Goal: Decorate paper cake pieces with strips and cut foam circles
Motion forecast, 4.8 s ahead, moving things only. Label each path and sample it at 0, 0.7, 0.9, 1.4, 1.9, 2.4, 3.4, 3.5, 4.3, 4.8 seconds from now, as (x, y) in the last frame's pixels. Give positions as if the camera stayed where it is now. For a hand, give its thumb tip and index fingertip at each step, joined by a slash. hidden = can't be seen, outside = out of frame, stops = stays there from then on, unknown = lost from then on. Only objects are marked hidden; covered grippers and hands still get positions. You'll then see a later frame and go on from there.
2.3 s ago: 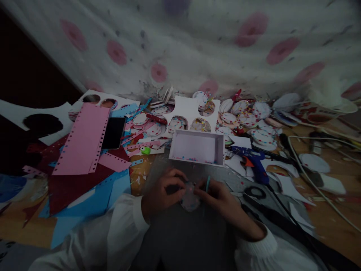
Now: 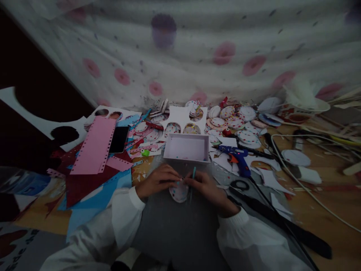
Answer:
white paper cake disc with colored dots: (179, 190) (179, 190) (178, 190) (176, 192) (176, 193) (176, 193) (177, 187) (178, 186) (177, 183) (177, 183)
teal tweezers: (192, 182) (191, 183) (191, 183) (191, 184) (190, 185) (189, 186) (201, 177) (210, 169) (206, 166) (205, 165)
shallow white rectangular box: (187, 148) (187, 148) (187, 148) (187, 148) (187, 148) (187, 148) (187, 148) (187, 148) (188, 155) (191, 155)
left hand: (177, 187)/(182, 182) (176, 186)/(182, 182) (176, 188)/(181, 183) (175, 189)/(181, 185) (175, 189)/(180, 187) (177, 190)/(179, 186) (175, 185)/(178, 182) (174, 183)/(177, 182) (167, 172)/(173, 168) (169, 176)/(176, 171)
right hand: (182, 180)/(183, 184) (181, 179)/(184, 184) (181, 180)/(184, 185) (180, 181)/(183, 187) (179, 181)/(183, 188) (179, 182)/(183, 189) (193, 170)/(193, 174) (204, 164)/(202, 167) (199, 168)/(198, 167) (202, 165)/(202, 166)

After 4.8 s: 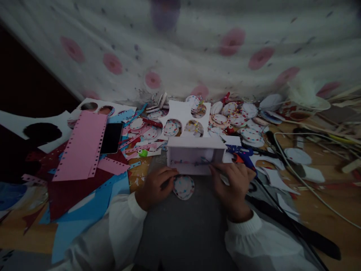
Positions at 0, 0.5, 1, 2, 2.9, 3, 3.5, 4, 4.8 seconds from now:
teal tweezers: (213, 166) (194, 170) (200, 165) (199, 169) (195, 173) (199, 171) stops
shallow white rectangular box: (196, 155) (196, 154) (196, 156) (195, 154) (188, 157) stops
left hand: (172, 179)/(180, 174) (172, 179)/(181, 173) (172, 178)/(180, 173) (171, 176)/(179, 165) (171, 175)/(173, 172) (170, 175)/(173, 171) (170, 175)/(172, 166) (170, 175)/(173, 171) (170, 175)/(173, 168)
right hand: (209, 167)/(210, 167) (187, 169)/(186, 168) (199, 165)/(201, 164) (199, 171)/(196, 168) (193, 174)/(193, 171) (197, 172)/(197, 169) (199, 171)/(199, 169) (196, 174)/(195, 171) (198, 169)/(196, 169)

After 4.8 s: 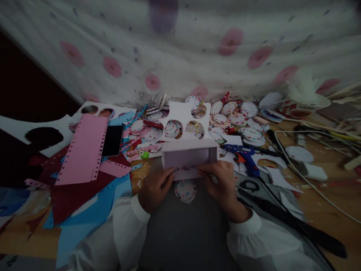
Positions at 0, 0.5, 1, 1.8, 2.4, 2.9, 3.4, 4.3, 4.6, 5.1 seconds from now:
teal tweezers: (202, 172) (201, 169) (206, 167) (197, 177) (207, 169) (219, 160) (217, 166) (224, 186) (224, 221) (232, 240)
left hand: (173, 176)/(176, 170) (171, 176)/(177, 170) (172, 179)/(176, 173) (176, 174)/(177, 175) (174, 176)/(177, 178) (174, 153)/(173, 153) (188, 166)/(190, 162) (174, 204)/(178, 208) (180, 226)/(183, 234) (186, 243)/(191, 252)
right hand: (201, 170)/(199, 170) (200, 167)/(197, 168) (207, 167)/(207, 168) (195, 176)/(193, 176) (207, 168)/(207, 168) (220, 159)/(220, 159) (217, 165)/(217, 165) (226, 182)/(224, 179) (221, 217)/(222, 217) (227, 234)/(230, 236)

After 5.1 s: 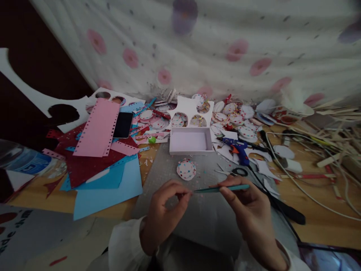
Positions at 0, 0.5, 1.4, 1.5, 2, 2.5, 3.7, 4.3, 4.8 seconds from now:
teal tweezers: (222, 189) (217, 192) (174, 168) (174, 168) (176, 169) (177, 170) stops
blue hot glue gun: (239, 148) (239, 148) (237, 146) (237, 145) (244, 140) (216, 153) (215, 153) (228, 149) (239, 144)
left hand: (188, 194)/(191, 199) (195, 189)/(200, 203) (178, 154)/(176, 166) (178, 156)/(176, 167) (181, 158)/(177, 170) (184, 160)/(179, 172) stops
right hand: (219, 185)/(221, 187) (224, 202)/(220, 202) (230, 150)/(245, 150) (230, 150)/(244, 150) (233, 145)/(251, 141) (211, 159)/(217, 152) (212, 159)/(214, 156) (221, 153)/(228, 148) (236, 146)/(246, 143)

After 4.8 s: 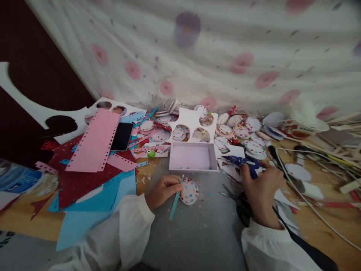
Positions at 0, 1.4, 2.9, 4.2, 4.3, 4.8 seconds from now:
teal tweezers: (177, 198) (210, 184) stops
left hand: (185, 185)/(181, 198) (195, 204)/(195, 177) (192, 201)/(196, 184) stops
right hand: (244, 166)/(255, 163) (207, 181)/(209, 183) (204, 185)/(205, 186) stops

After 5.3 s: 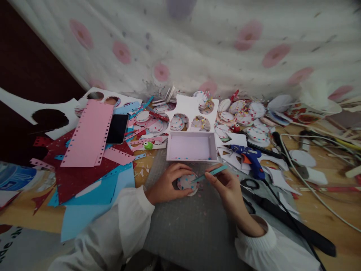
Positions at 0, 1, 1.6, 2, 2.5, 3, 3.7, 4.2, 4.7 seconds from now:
teal tweezers: (209, 174) (208, 174) (206, 177) (205, 178) (204, 179) (205, 177) (206, 174) (206, 178) (205, 192)
left hand: (192, 192)/(196, 175) (180, 174)/(181, 178) (186, 183)/(185, 183) (186, 183)/(184, 183) (187, 184)/(184, 183) (186, 184)/(184, 183) (186, 182)/(184, 182) (186, 184)/(184, 183) (185, 183)/(181, 183)
right hand: (206, 172)/(207, 173) (205, 174)/(207, 174) (204, 177)/(206, 176) (203, 178)/(204, 177) (202, 179)/(204, 178) (202, 178)/(204, 179) (204, 175)/(205, 174) (203, 180)/(202, 180) (201, 196)/(199, 188)

